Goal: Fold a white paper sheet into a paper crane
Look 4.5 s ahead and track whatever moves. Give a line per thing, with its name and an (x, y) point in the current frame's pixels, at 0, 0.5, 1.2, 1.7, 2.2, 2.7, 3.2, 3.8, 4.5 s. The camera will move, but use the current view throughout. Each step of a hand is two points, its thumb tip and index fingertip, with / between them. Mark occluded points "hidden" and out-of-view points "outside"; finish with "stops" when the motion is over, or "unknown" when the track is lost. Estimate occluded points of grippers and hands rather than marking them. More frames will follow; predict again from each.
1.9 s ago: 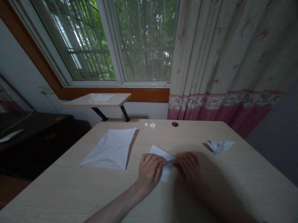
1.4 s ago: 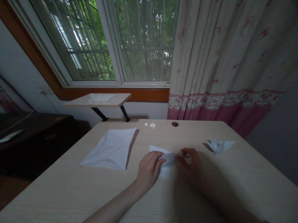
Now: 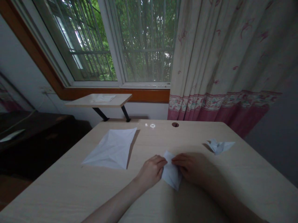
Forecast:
partly folded white paper: (171, 170) (171, 169) (171, 169) (171, 170) (171, 172) (171, 170) (172, 171) (172, 169) (168, 163)
left hand: (161, 167)/(170, 165) (162, 174)/(168, 168) (161, 170)/(170, 163) (162, 172)/(169, 161) (162, 161)/(167, 157) (162, 164)/(168, 164) (167, 168)/(170, 165) (174, 179)/(174, 177) (164, 166)/(170, 163)
right hand: (182, 165)/(171, 164) (186, 168)/(170, 170) (181, 165)/(172, 163) (182, 167)/(174, 160) (180, 161)/(176, 156) (180, 160)/(175, 159) (178, 163)/(168, 157) (177, 163)/(168, 157) (178, 168)/(171, 158)

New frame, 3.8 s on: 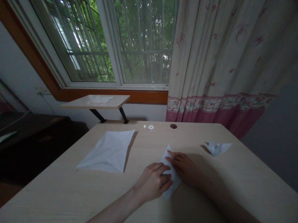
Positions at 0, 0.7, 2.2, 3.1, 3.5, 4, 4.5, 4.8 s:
partly folded white paper: (170, 172) (166, 165) (165, 166) (167, 168) stops
left hand: (172, 183)/(172, 180) (162, 169)/(168, 166) (164, 170)/(168, 169) (165, 168)/(167, 171) (164, 167)/(166, 171) (165, 168)/(163, 171) (166, 168)/(164, 168) (166, 170)/(164, 167)
right hand: (175, 166)/(166, 160) (176, 170)/(169, 161) (174, 168)/(171, 171) (173, 167)/(172, 171) (172, 167)/(172, 170) (172, 167)/(170, 169) (173, 168)/(172, 167) (176, 167)/(174, 167)

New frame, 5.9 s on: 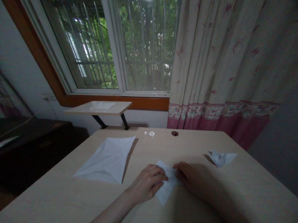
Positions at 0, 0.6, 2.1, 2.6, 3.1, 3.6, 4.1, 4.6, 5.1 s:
partly folded white paper: (168, 180) (167, 180) (167, 175) (169, 170) (170, 169) (171, 171) stops
left hand: (164, 183)/(169, 182) (170, 191)/(173, 185) (165, 183)/(167, 172) (168, 187)/(171, 179) (163, 182)/(168, 177) (160, 179)/(168, 175) (164, 175)/(166, 173) (168, 176)/(165, 177) (166, 182)/(166, 179)
right hand: (181, 173)/(175, 171) (182, 180)/(167, 171) (184, 183)/(172, 175) (181, 181)/(171, 175) (180, 180)/(170, 174) (177, 180)/(170, 176) (179, 177)/(171, 176) (179, 177)/(169, 178) (181, 179)/(172, 177)

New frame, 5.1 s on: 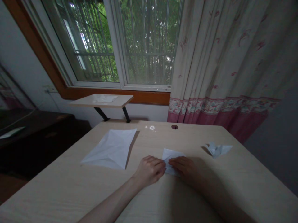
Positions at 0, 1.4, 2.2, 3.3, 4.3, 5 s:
left hand: (165, 168)/(165, 167) (166, 167)/(166, 165) (167, 166)/(167, 164) (166, 172)/(168, 160) (168, 172)/(168, 171) (166, 169)/(165, 170)
right hand: (179, 167)/(170, 165) (179, 167)/(173, 168) (178, 167)/(173, 167) (177, 168)/(171, 167) (176, 169)/(173, 171) (172, 166)/(172, 167)

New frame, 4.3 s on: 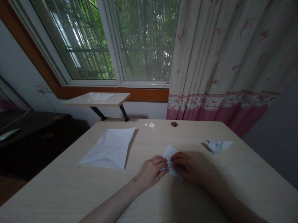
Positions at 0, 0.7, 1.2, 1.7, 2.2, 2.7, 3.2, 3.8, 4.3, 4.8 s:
left hand: (168, 171)/(169, 169) (166, 167)/(165, 168) (168, 164)/(164, 167) (167, 165)/(163, 165) (166, 166)/(163, 163) (165, 169)/(161, 163) (165, 169)/(168, 156) (165, 169)/(168, 168) (164, 171)/(166, 167) (163, 169)/(166, 167)
right hand: (176, 167)/(173, 169) (172, 163)/(173, 165) (172, 163)/(172, 164) (171, 162)/(172, 163) (173, 162)/(174, 159) (177, 164)/(178, 159) (178, 164)/(179, 157) (178, 167)/(169, 165) (179, 170)/(169, 169) (177, 176)/(170, 166)

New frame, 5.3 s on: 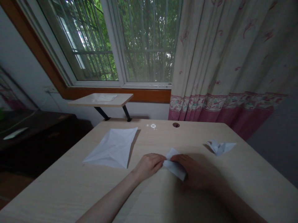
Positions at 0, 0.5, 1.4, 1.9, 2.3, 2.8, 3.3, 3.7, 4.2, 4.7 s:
partly folded white paper: (174, 165) (174, 161) (177, 162) (175, 162) (173, 164) (172, 166) (173, 169) (171, 169) (169, 169) (170, 161)
left hand: (163, 162)/(167, 161) (164, 164)/(167, 161) (165, 163)/(169, 156) (165, 160)/(167, 154) (164, 161)/(168, 156) (165, 163)/(168, 163) (168, 167)/(168, 165) (166, 164)/(166, 159) (163, 160)/(166, 154) (169, 174)/(168, 155)
right hand: (181, 185)/(171, 162) (183, 168)/(174, 163) (181, 155)/(179, 149) (182, 158)/(175, 152) (178, 163)/(170, 157) (176, 167)/(170, 159) (177, 164)/(170, 159) (179, 165)/(171, 163) (177, 171)/(170, 164) (176, 172)/(171, 157)

